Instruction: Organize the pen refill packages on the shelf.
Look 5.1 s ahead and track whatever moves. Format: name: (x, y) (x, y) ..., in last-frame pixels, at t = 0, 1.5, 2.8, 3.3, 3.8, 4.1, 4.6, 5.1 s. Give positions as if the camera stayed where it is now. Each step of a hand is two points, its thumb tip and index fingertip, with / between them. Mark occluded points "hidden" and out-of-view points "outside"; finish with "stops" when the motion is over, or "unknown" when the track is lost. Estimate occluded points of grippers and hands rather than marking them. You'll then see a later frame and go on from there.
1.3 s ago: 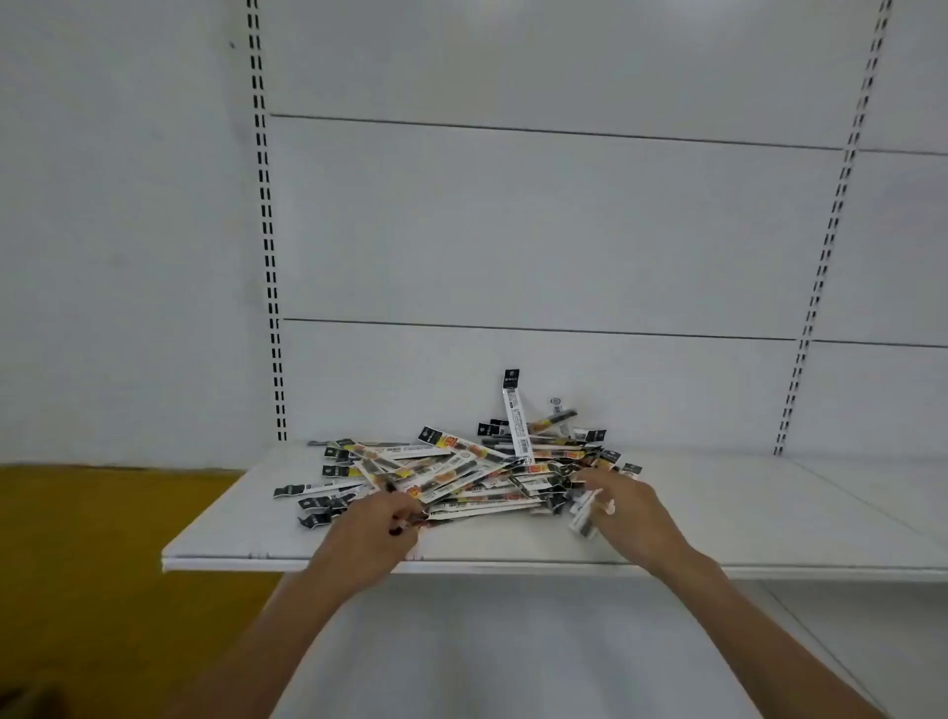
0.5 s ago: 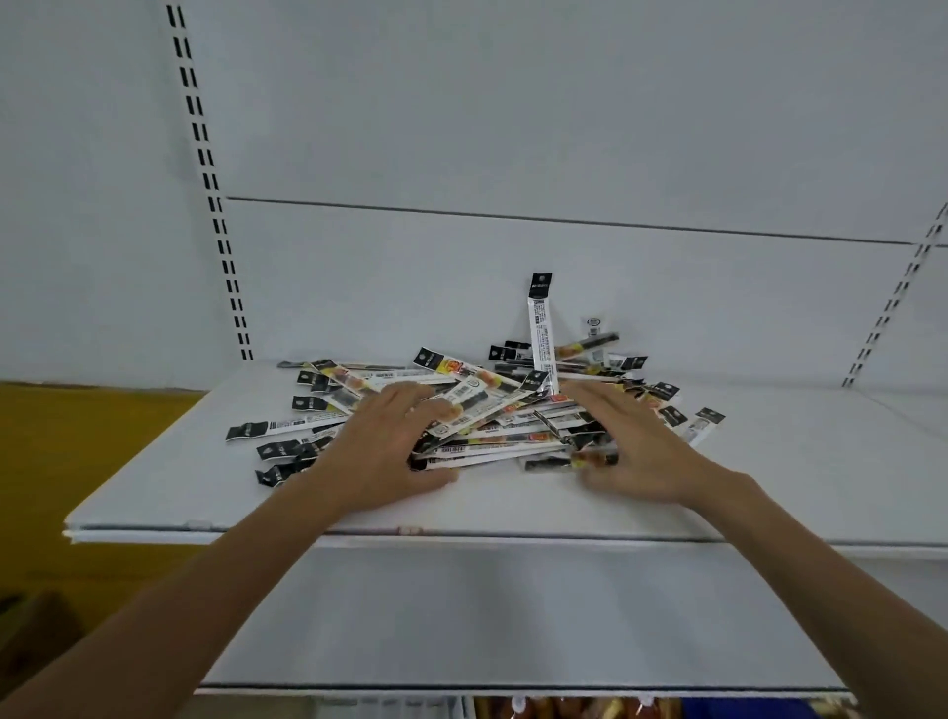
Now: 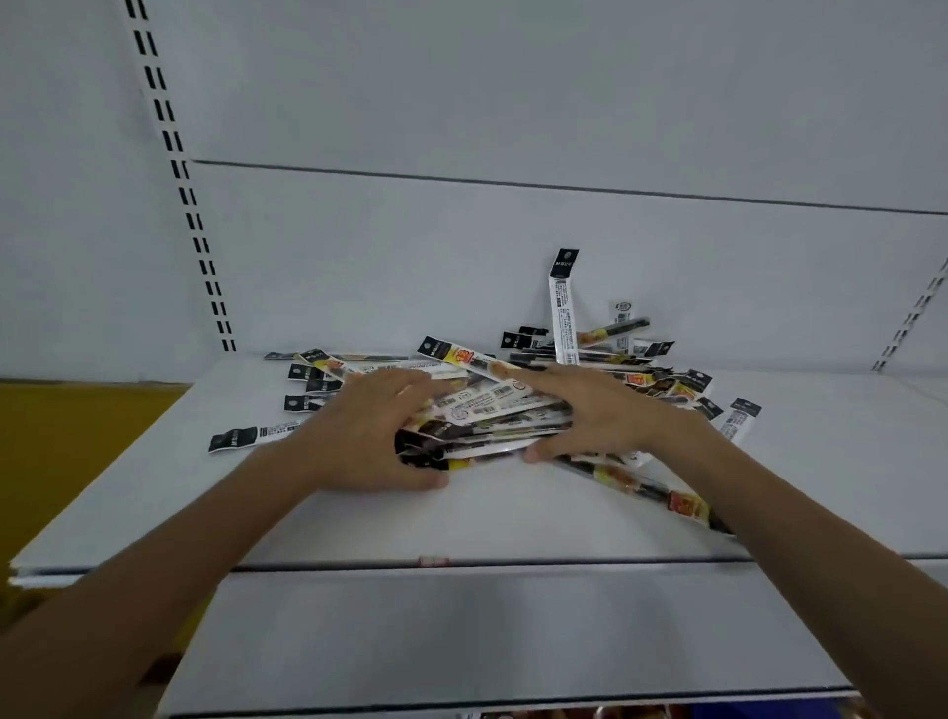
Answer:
pile of pen refill packages: (486, 411) (498, 394) (511, 414) (516, 413) (532, 412) (517, 414) (499, 422) (495, 424)
left hand: (450, 479)/(458, 382) (399, 395)/(393, 374) (516, 484)/(494, 356) (520, 465)/(490, 382) (490, 450)/(493, 381) (501, 468)/(475, 376) (478, 480)/(475, 405) (482, 478)/(475, 406)
right hand: (518, 453)/(500, 361) (547, 335)/(549, 320) (551, 438)/(533, 388) (561, 413)/(549, 351) (632, 430)/(599, 365) (614, 440)/(564, 373) (617, 402)/(595, 375) (632, 357)/(623, 350)

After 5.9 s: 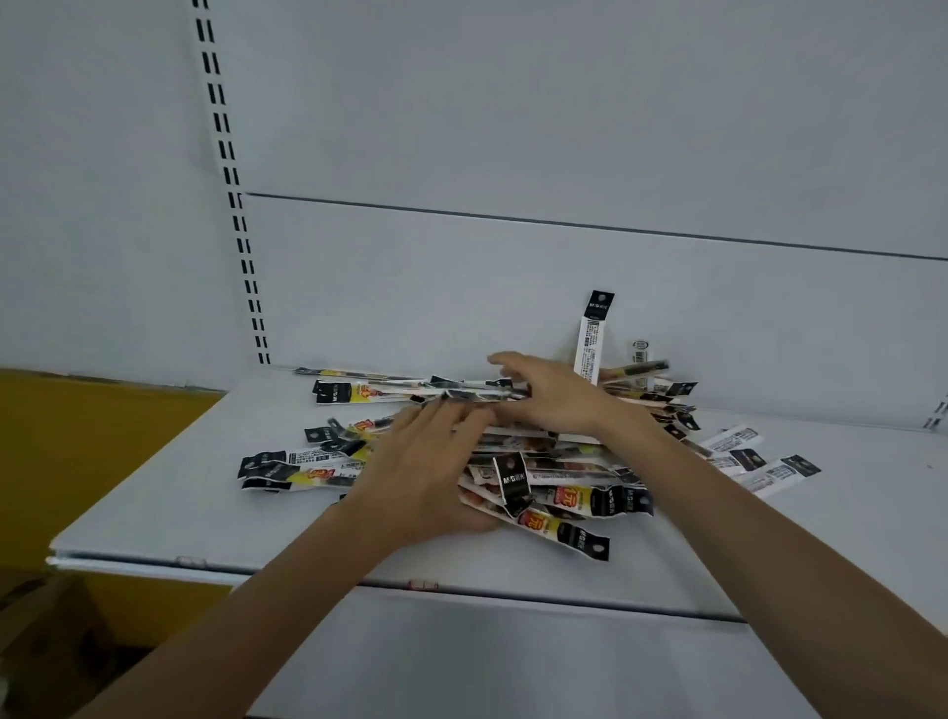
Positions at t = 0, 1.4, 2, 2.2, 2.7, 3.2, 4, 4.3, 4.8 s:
pile of pen refill packages: (496, 452) (472, 452) (445, 449) (441, 451) (443, 430) (456, 413) (454, 427) (442, 435) (468, 443)
left hand: (512, 522)/(489, 426) (439, 446)/(420, 352) (346, 415)/(353, 395) (340, 433)/(353, 414) (338, 402)/(349, 398) (397, 467)/(384, 404) (304, 338)/(286, 309) (328, 379)/(321, 372) (396, 393)/(382, 373)
right hand: (479, 406)/(483, 357) (446, 486)/(448, 388) (410, 463)/(399, 381) (434, 497)/(431, 433) (463, 475)/(444, 383) (487, 404)/(471, 341) (463, 443)/(440, 377) (471, 427)/(471, 359) (529, 424)/(547, 397)

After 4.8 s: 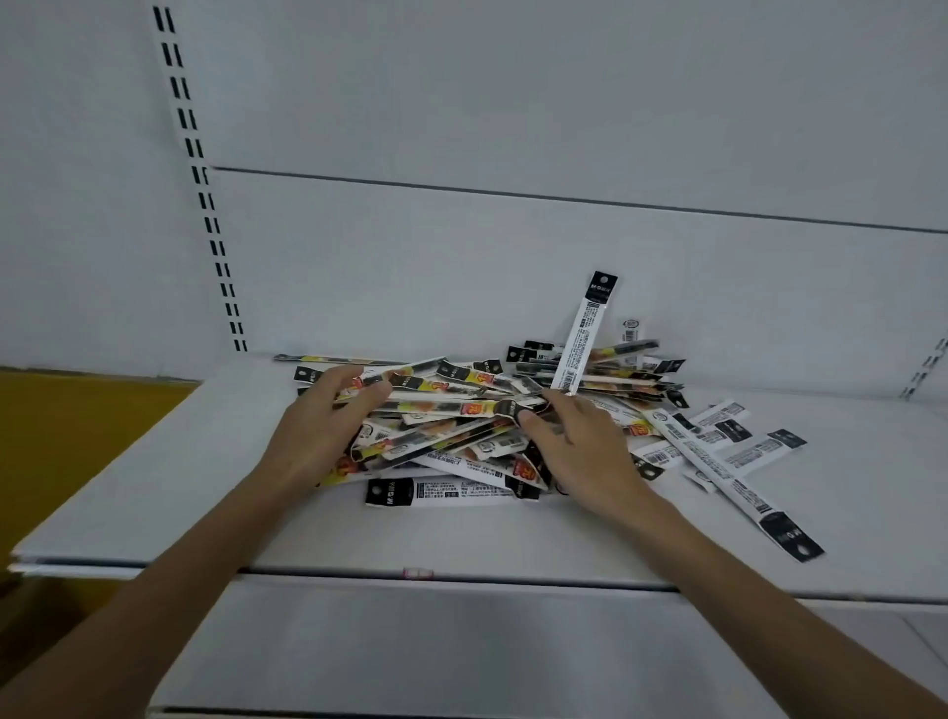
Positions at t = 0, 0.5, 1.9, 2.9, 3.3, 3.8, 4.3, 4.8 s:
pile of pen refill packages: (459, 427) (469, 434) (513, 427) (495, 419) (492, 419) (465, 426) (453, 431) (447, 426)
white pen refill package with black tab: (582, 334) (582, 334) (598, 341) (608, 366) (638, 372) hidden hidden hidden
handful of pen refill packages: hidden hidden (646, 467) (644, 439) (697, 418) (709, 360) (604, 286) (476, 342)
left hand: (383, 378)/(367, 358) (464, 492)/(441, 374) (483, 488)/(485, 389) (468, 469)/(455, 388) (467, 470)/(456, 393) (455, 474)/(454, 393) (468, 481)/(454, 375) (477, 460)/(434, 346)
right hand: (521, 406)/(538, 378) (549, 390)/(562, 362) (691, 466)/(640, 422) (682, 450)/(668, 432) (757, 427)/(741, 416) (747, 362)/(762, 391) (636, 271)/(631, 299) (497, 352)/(493, 344)

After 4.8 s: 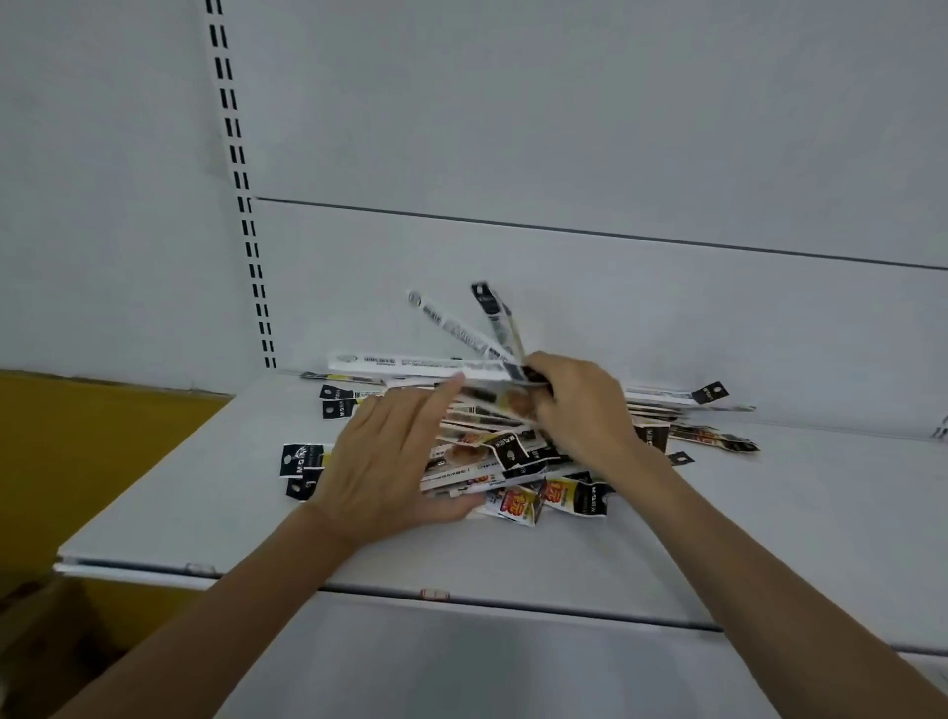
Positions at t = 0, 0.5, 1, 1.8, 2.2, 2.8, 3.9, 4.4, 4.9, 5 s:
pile of pen refill packages: (467, 449) (477, 454) (488, 460) (489, 456) (486, 452) (489, 454) (486, 455) (478, 455) (453, 468) (449, 467)
yellow and black pen refill package: hidden hidden (610, 498) (620, 501) (678, 416) (625, 395) hidden hidden hidden hidden
small stack of pen refill packages: (659, 411) (659, 411) (659, 411) (659, 411) (659, 411) (620, 405) (466, 355) (468, 393) hidden hidden
left hand: (496, 484)/(457, 371) (489, 502)/(478, 396) (503, 515)/(497, 415) (510, 512)/(507, 402) (513, 512)/(493, 412) (525, 512)/(519, 411) (520, 480)/(502, 392) (454, 457)/(449, 400) (344, 373)/(343, 371) (346, 370)/(347, 362)
right hand: (517, 378)/(513, 370) (511, 439)/(490, 407) (617, 494)/(607, 456) (607, 389)/(620, 409) (663, 443)/(654, 399) (645, 440)/(629, 386) (489, 398)/(488, 377) (566, 425)/(544, 404) (445, 411)/(465, 363) (429, 448)/(451, 363)

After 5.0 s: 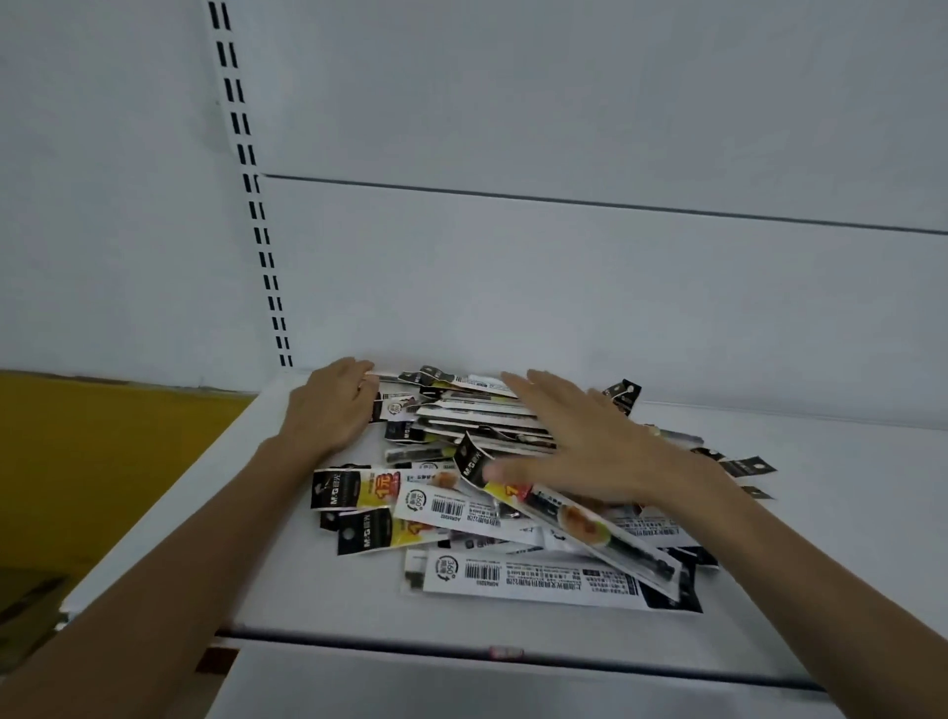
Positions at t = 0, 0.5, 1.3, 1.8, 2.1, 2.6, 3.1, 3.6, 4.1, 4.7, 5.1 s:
pile of pen refill packages: (496, 482) (495, 457) (513, 462) (520, 467) (534, 475) (517, 467) (501, 470) (505, 461) (510, 452) (520, 466) (518, 460)
left hand: (372, 371)/(372, 359) (419, 359)/(426, 385) (415, 343)/(430, 359) (351, 401)/(362, 398) (458, 427)/(415, 380) (490, 457)/(421, 392) (403, 387)/(386, 380) (391, 372)/(397, 386) (430, 354)/(447, 372) (543, 538)/(528, 459) (538, 524)/(507, 472)
right hand: (487, 474)/(498, 365) (517, 526)/(506, 376) (526, 400)/(524, 343) (685, 389)/(668, 397) (659, 408)/(637, 423) (619, 408)/(607, 447) (512, 552)/(468, 481) (477, 543)/(455, 425) (502, 499)/(481, 446) (569, 445)/(554, 436) (609, 410)/(592, 416)

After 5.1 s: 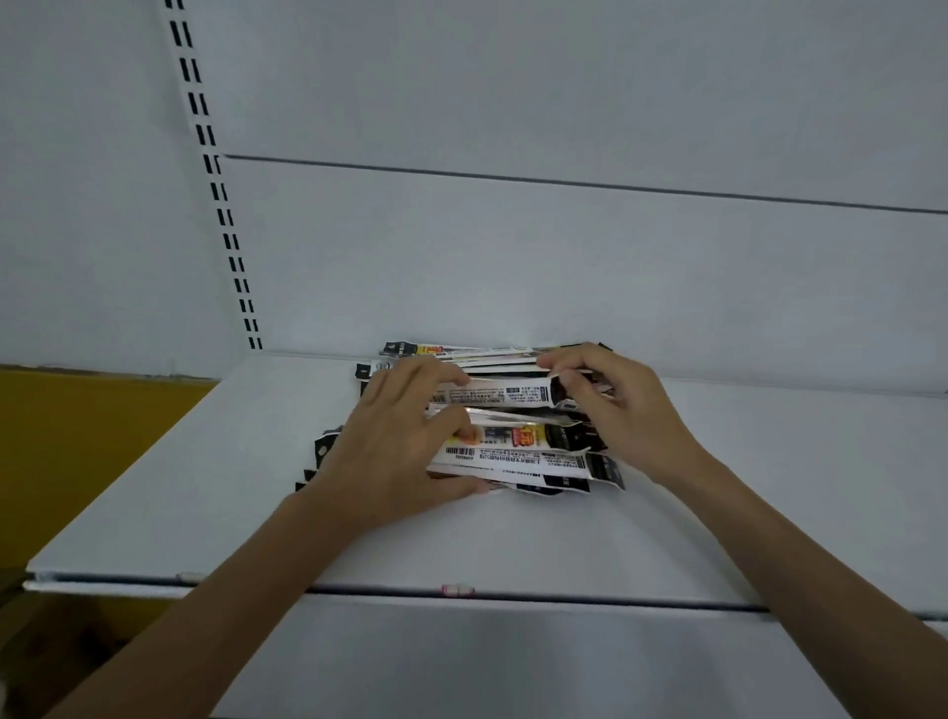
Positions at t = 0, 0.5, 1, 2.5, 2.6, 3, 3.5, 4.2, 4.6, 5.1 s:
pile of pen refill packages: (474, 422) (478, 420) (470, 435) (479, 441) (480, 440) (484, 445) (477, 422) (464, 431) stops
small bundle of pen refill packages: hidden hidden hidden hidden hidden hidden (494, 466) (377, 407) (360, 412) (353, 419)
yellow and black pen refill package: hidden hidden hidden hidden hidden hidden hidden (533, 466) (530, 400) (363, 410)
left hand: (492, 480)/(465, 435) (539, 489)/(515, 381) (359, 309)/(357, 318) unknown
right hand: (559, 374)/(542, 379) (587, 375)/(572, 392) (584, 335)/(581, 341) (585, 372)/(562, 383) (592, 377)/(571, 389) (534, 445)/(575, 354) (576, 450)/(581, 412) (522, 438)/(530, 447) (510, 406)/(520, 388) (461, 397)/(493, 424)

